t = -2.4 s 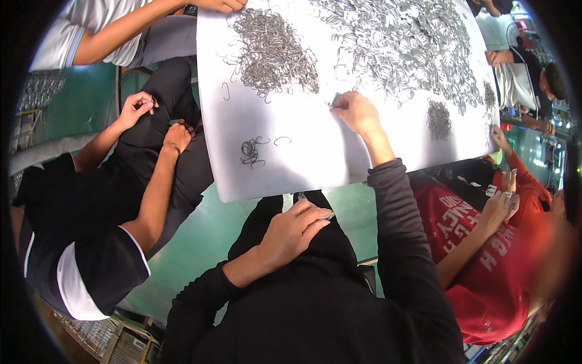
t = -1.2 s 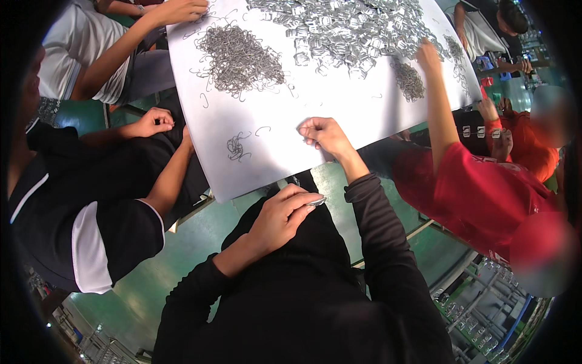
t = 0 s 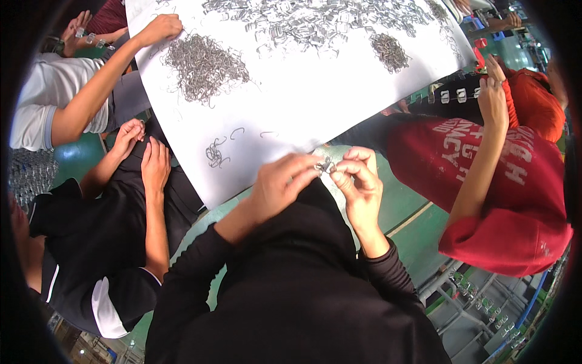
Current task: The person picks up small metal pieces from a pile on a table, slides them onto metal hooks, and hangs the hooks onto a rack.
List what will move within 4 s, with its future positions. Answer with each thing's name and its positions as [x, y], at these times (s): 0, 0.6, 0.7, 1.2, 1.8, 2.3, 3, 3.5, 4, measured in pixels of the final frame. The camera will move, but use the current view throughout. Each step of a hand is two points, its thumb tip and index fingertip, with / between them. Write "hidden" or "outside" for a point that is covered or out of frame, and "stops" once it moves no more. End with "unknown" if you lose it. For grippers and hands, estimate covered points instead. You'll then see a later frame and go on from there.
long chain of metal buckles and hooks: [325, 167] [326, 156] [323, 158] [307, 174] [285, 184] [287, 180] [313, 159] [322, 154] [323, 160]
silver metal buckle: hidden [302, 85] [318, 122] [306, 172] hidden hidden hidden hidden hidden
silver metal buckle: hidden hidden hidden hidden hidden hidden hidden [267, 53] [319, 151]
wire hook: hidden hidden hidden hidden [260, 84] [276, 89] hidden hidden hidden
left hand: [307, 164]/[313, 153] [299, 86]/[300, 86] [308, 117]/[309, 115] [298, 175]/[302, 168] [289, 193]/[293, 183] [291, 197]/[296, 185] [282, 127]/[282, 109] [271, 57]/[265, 52] [318, 148]/[329, 136]
right hand: [329, 175]/[333, 170] [333, 174]/[336, 169] [330, 172]/[334, 167] [321, 161]/[323, 154] [261, 78]/[260, 78] [277, 91]/[280, 93] [322, 178]/[328, 173] [326, 178]/[330, 172] [322, 175]/[326, 169]

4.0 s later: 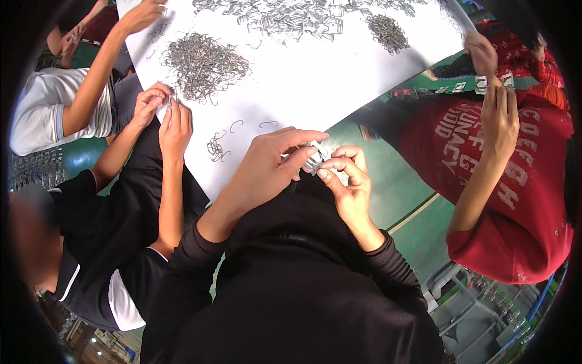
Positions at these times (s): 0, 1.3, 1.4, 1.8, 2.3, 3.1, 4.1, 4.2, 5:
long chain of metal buckles and hooks: [318, 161] [290, 175] [294, 172] [319, 162] [320, 150] [299, 170] [287, 176] [294, 174] [312, 156]
silver metal buckle: hidden hidden hidden hidden [289, 43] [292, 165] hidden hidden hidden
wire hook: hidden [293, 94] [310, 136] [325, 157] hidden hidden hidden hidden hidden
left hand: [312, 152]/[323, 139] [296, 188]/[300, 178] [296, 184]/[299, 174] [315, 176]/[314, 165] [290, 48]/[283, 40] [294, 175]/[305, 156] [283, 184]/[283, 172] [287, 183]/[288, 170] [252, 51]/[257, 46]
right hand: [318, 174]/[322, 169] [297, 91]/[296, 94] [316, 124]/[315, 127] [328, 159]/[330, 156] [332, 167]/[338, 163] [304, 180]/[308, 174] [301, 165]/[301, 165] [302, 177]/[305, 176] [318, 173]/[321, 169]

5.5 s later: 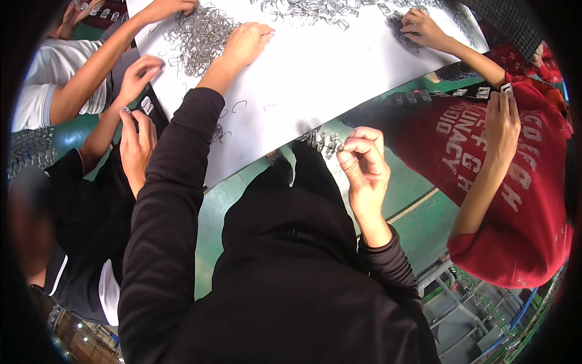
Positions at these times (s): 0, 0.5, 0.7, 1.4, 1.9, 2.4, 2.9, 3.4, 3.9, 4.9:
long chain of metal buckles and hooks: [321, 142] [316, 149] [313, 147] [283, 163] [293, 161] [314, 155] [319, 147] [328, 150] [323, 156] [289, 168]
silver metal buckle: [271, 34] [314, 129] [310, 131] hidden hidden hidden hidden hidden hidden hidden
silver metal buckle: hidden hidden hidden hidden hidden hidden hidden hidden [296, 34] [302, 179]
wire hook: hidden hidden hidden [252, 61] [302, 99] [324, 156] hidden hidden hidden hidden
left hand: [268, 34]/[268, 30] [309, 131]/[318, 116] [306, 140]/[314, 121] [294, 174]/[299, 156] [288, 171]/[293, 158] [313, 172]/[318, 152] [282, 18]/[276, 13] [285, 34]/[281, 29] [295, 43]/[299, 33] [297, 188]/[293, 181]
right hand: [336, 154]/[339, 149] [317, 157]/[323, 152] [312, 158]/[317, 151] [254, 68]/[256, 65] [306, 97]/[304, 98] [322, 165]/[325, 162] [326, 170]/[333, 165] [324, 168]/[329, 164] [323, 170]/[328, 165] [265, 84]/[266, 78]

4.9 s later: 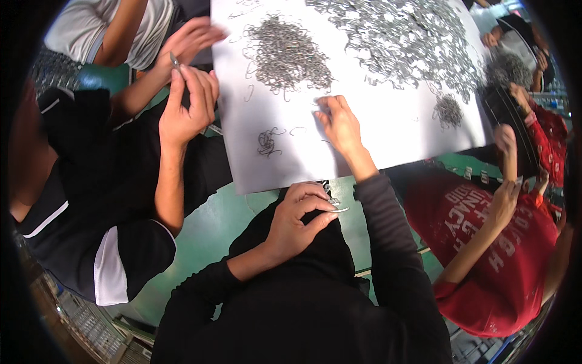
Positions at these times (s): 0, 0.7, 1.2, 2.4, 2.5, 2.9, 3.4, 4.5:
long chain of metal buckles and hooks: [330, 197] [304, 206] [329, 197] [374, 192] [374, 190] [368, 188] [347, 190] [299, 198]
silver metal buckle: hidden hidden hidden hidden hidden [373, 178] [350, 184] [321, 213]
left hand: [331, 217]/[331, 210] [317, 219]/[316, 212] [327, 209]/[330, 205] [368, 85]/[363, 73] [360, 82]/[358, 73] [363, 184]/[365, 179] [339, 191]/[343, 185] [312, 219]/[315, 211]
right hand: [321, 116]/[323, 110] [268, 110]/[266, 107] [323, 102]/[321, 104] [378, 212]/[384, 210] [378, 208]/[383, 207] [369, 195]/[373, 193] [343, 197]/[349, 195] [303, 101]/[307, 98]

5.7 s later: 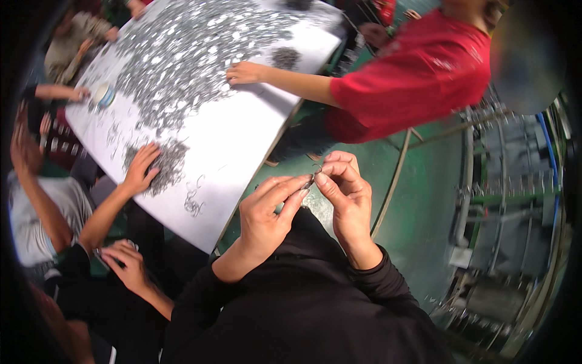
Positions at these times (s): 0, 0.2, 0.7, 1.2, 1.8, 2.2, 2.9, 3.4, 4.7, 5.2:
long chain of metal buckles and hooks: [309, 182] [356, 200] [465, 265] [473, 309] [474, 325] [477, 330] [458, 319] [458, 319] [458, 319] hidden
short chain of metal buckles and hooks: hidden hidden hidden hidden hidden hidden hidden [398, 289] [394, 246] [340, 181]
left hand: [300, 192]/[305, 175] [333, 207]/[336, 176] [343, 178]/[350, 163] [355, 162]/[359, 150] [366, 148]/[369, 140] [374, 153]/[377, 145] [377, 156]/[381, 148] [380, 162]/[383, 155] [336, 170]/[342, 165] [240, 98]/[234, 94]
right hand: [316, 179]/[320, 173] [375, 207]/[377, 202] [505, 284]/[506, 279] unknown

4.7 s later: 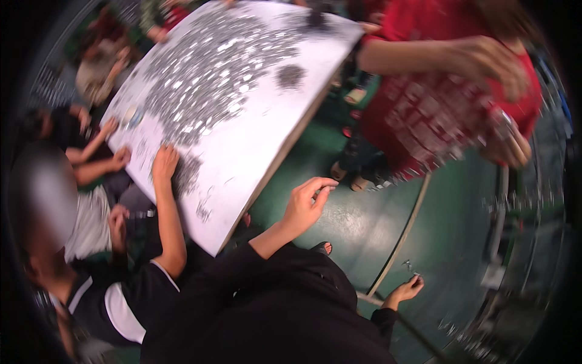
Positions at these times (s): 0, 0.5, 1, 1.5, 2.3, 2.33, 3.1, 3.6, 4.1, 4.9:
short chain of metal buckles and hooks: [410, 268] [346, 198] [293, 157] [278, 162] [244, 203] [243, 203] [244, 200] [247, 190] [251, 161] [273, 157]
silver metal buckle: hidden hidden [263, 124] [267, 160] [254, 196] [254, 197] [255, 193] [248, 186] hidden hidden
wire hook: hidden hidden hidden hidden hidden hidden [212, 157] [209, 148] [249, 151] hidden
left hand: [328, 187]/[335, 182] [248, 118]/[243, 114] [262, 126]/[258, 124] [267, 169]/[268, 167] [257, 203]/[251, 201] [257, 203]/[252, 201] [258, 200]/[254, 197] [250, 194]/[246, 190] [256, 168]/[250, 167] [221, 144]/[218, 144]
right hand: [418, 276]/[418, 276] [365, 199]/[366, 200] [308, 156]/[311, 155] [277, 171]/[278, 166] [214, 215]/[204, 211] [215, 208]/[207, 204] [213, 154]/[213, 150] [211, 150]/[212, 150] [254, 154]/[253, 150] [287, 152]/[284, 151]

